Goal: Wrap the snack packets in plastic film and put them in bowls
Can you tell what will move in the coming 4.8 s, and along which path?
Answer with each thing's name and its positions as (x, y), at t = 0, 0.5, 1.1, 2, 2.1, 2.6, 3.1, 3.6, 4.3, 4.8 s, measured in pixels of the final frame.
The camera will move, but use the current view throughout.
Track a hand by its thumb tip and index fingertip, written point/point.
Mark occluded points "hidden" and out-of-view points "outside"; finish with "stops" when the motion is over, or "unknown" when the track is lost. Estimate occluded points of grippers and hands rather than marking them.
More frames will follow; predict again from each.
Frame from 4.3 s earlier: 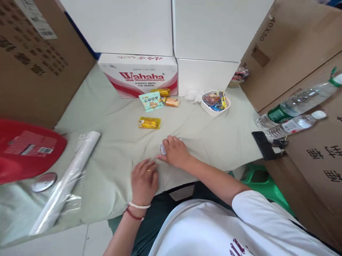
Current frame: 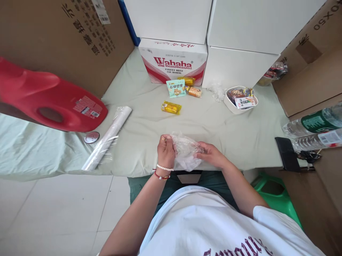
clear plastic film sheet: (185, 151) (187, 152) (194, 149) (200, 141) (201, 142) (196, 144) (188, 141) (182, 139) (185, 140) (186, 142)
left hand: (171, 134)/(172, 140) (175, 137)/(174, 144) (184, 147)/(184, 149) (205, 153)/(195, 152) (203, 154)/(195, 155) (195, 149)/(190, 149) (168, 139)/(164, 142) (146, 134)/(147, 130) (180, 145)/(173, 130) (176, 149)/(167, 131)
right hand: (195, 155)/(191, 146) (191, 151)/(191, 138) (203, 131)/(202, 136) (203, 141)/(197, 143) (203, 140)/(197, 142) (195, 142)/(191, 139) (201, 138)/(200, 135) (206, 133)/(202, 129) (196, 142)/(191, 133) (197, 106)/(196, 105)

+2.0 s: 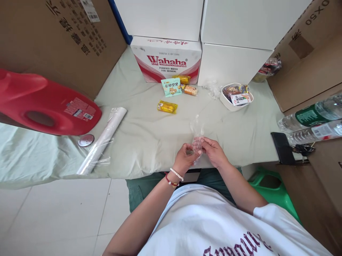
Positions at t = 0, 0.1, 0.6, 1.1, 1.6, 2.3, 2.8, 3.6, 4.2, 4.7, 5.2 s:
clear plastic film sheet: (197, 139) (198, 140) (194, 142) (186, 139) (180, 138) (183, 139) stops
mint green snack packet: (172, 87) (172, 87) (172, 87) (172, 87) (172, 87) (172, 87) (172, 87) (180, 139) (183, 141) (188, 139) (185, 139)
left hand: (203, 151)/(193, 150) (201, 152)/(194, 154) (192, 148)/(188, 148) (166, 139)/(161, 142) (142, 134)/(144, 130) (178, 144)/(170, 130) (174, 148)/(164, 131) (172, 148)/(164, 131) (160, 150)/(172, 143) (166, 146)/(168, 138) (168, 151)/(167, 137)
right hand: (200, 139)/(194, 142) (200, 138)/(195, 140) (192, 141)/(189, 138) (199, 136)/(197, 134) (203, 131)/(200, 128) (193, 141)/(188, 132) (194, 105)/(193, 103) (182, 146)/(176, 144) (186, 149)/(176, 143) (189, 148)/(181, 141) unknown

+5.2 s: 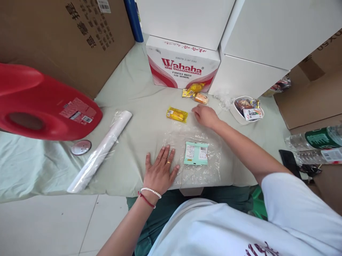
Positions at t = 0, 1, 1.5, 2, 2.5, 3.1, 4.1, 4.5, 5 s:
clear plastic film sheet: (192, 156) (192, 156) (192, 156) (192, 156) (192, 156) (193, 156) (193, 145) (189, 145) (191, 150)
small flat yellow snack packet: (188, 93) (196, 146) (186, 153) (195, 155) (196, 156) (205, 158) stops
left hand: (177, 165)/(176, 149) (177, 164)/(176, 149) (177, 164)/(175, 149) (170, 165)/(169, 150) (171, 166)/(172, 154) (170, 182)/(175, 176) (178, 169)/(181, 159) (196, 160)/(200, 152) (193, 163)/(198, 157)

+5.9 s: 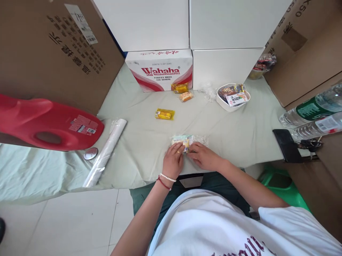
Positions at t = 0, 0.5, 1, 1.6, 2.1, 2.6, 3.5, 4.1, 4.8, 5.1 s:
clear plastic film sheet: (189, 142) (186, 144) (178, 144) (176, 144) (170, 148) (177, 145) (177, 143) (181, 146) (247, 82) (233, 90)
mint green snack packet: (183, 141) (183, 141) (174, 143) (178, 143) (178, 144) (176, 143) (177, 142) (181, 146) (247, 82) (233, 90)
small flat yellow snack packet: (182, 145) (182, 145) (173, 148) (174, 149) (173, 148) (174, 149) (176, 145) hidden hidden hidden
left hand: (181, 154)/(187, 146) (180, 157)/(186, 146) (172, 153)/(176, 147) (171, 144)/(161, 127) (144, 150)/(145, 152) (174, 150)/(174, 149) (190, 154)/(185, 145) (175, 145)/(169, 142) (159, 155)/(154, 151) (162, 160)/(161, 155)
right hand: (192, 157)/(186, 156) (200, 141)/(201, 140) (185, 144)/(183, 144) (186, 147)/(181, 145) (184, 148)/(178, 147) (185, 150)/(180, 139) (190, 144)/(188, 135) (191, 146)/(183, 139) (246, 81)/(251, 75) (235, 81)/(236, 86)

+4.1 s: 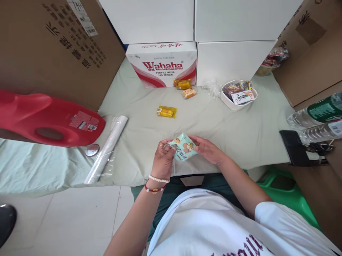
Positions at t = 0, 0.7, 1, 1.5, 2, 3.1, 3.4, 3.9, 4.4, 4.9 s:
clear plastic film sheet: (183, 147) (254, 78) (238, 87) (241, 86) (244, 84) stops
mint green snack packet: (183, 147) (255, 79) (238, 87) (241, 86) (244, 84) stops
clear plastic film sheet: (213, 87) (213, 87) (213, 87) (213, 87) (211, 90) (196, 147) (196, 148) (193, 152) (188, 140) (188, 153)
left hand: (177, 146)/(171, 141) (161, 154)/(156, 149) (163, 159)/(163, 154) (150, 158)/(150, 157) (153, 158)/(153, 157) (181, 158)/(187, 155) (175, 162)/(183, 160) (183, 162)/(179, 158) (187, 157)/(188, 161) (176, 153)/(174, 158)
right hand: (194, 147)/(186, 139) (254, 79)/(260, 72) (243, 79)/(243, 83) (225, 80)/(223, 82) (213, 87)/(215, 89) (204, 145)/(206, 140) (209, 140)/(209, 140) (209, 134)/(210, 137) (195, 146)/(198, 148) (200, 153)/(205, 156)

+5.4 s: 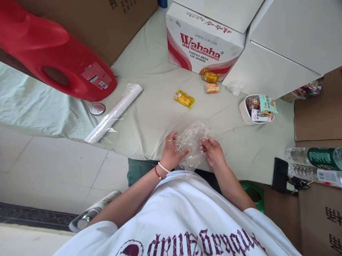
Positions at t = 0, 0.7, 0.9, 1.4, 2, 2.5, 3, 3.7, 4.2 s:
clear plastic film sheet: (191, 145) (182, 140) (181, 141) (185, 141) (193, 140) (191, 138) stops
long golden yellow snack packet: (184, 99) (184, 99) (184, 99) (184, 99) (184, 99) (184, 99) (183, 99) (187, 136) (190, 135)
left hand: (185, 146)/(177, 137) (163, 143)/(158, 144) (161, 139)/(156, 140) (157, 137)/(156, 139) (174, 138)/(175, 125) (175, 139)/(174, 125) (175, 139)/(175, 125) (175, 139)/(175, 125) (170, 139)/(174, 128)
right hand: (201, 138)/(203, 140) (206, 137)/(206, 140) (202, 144)/(204, 137) (210, 138)/(210, 139) unknown

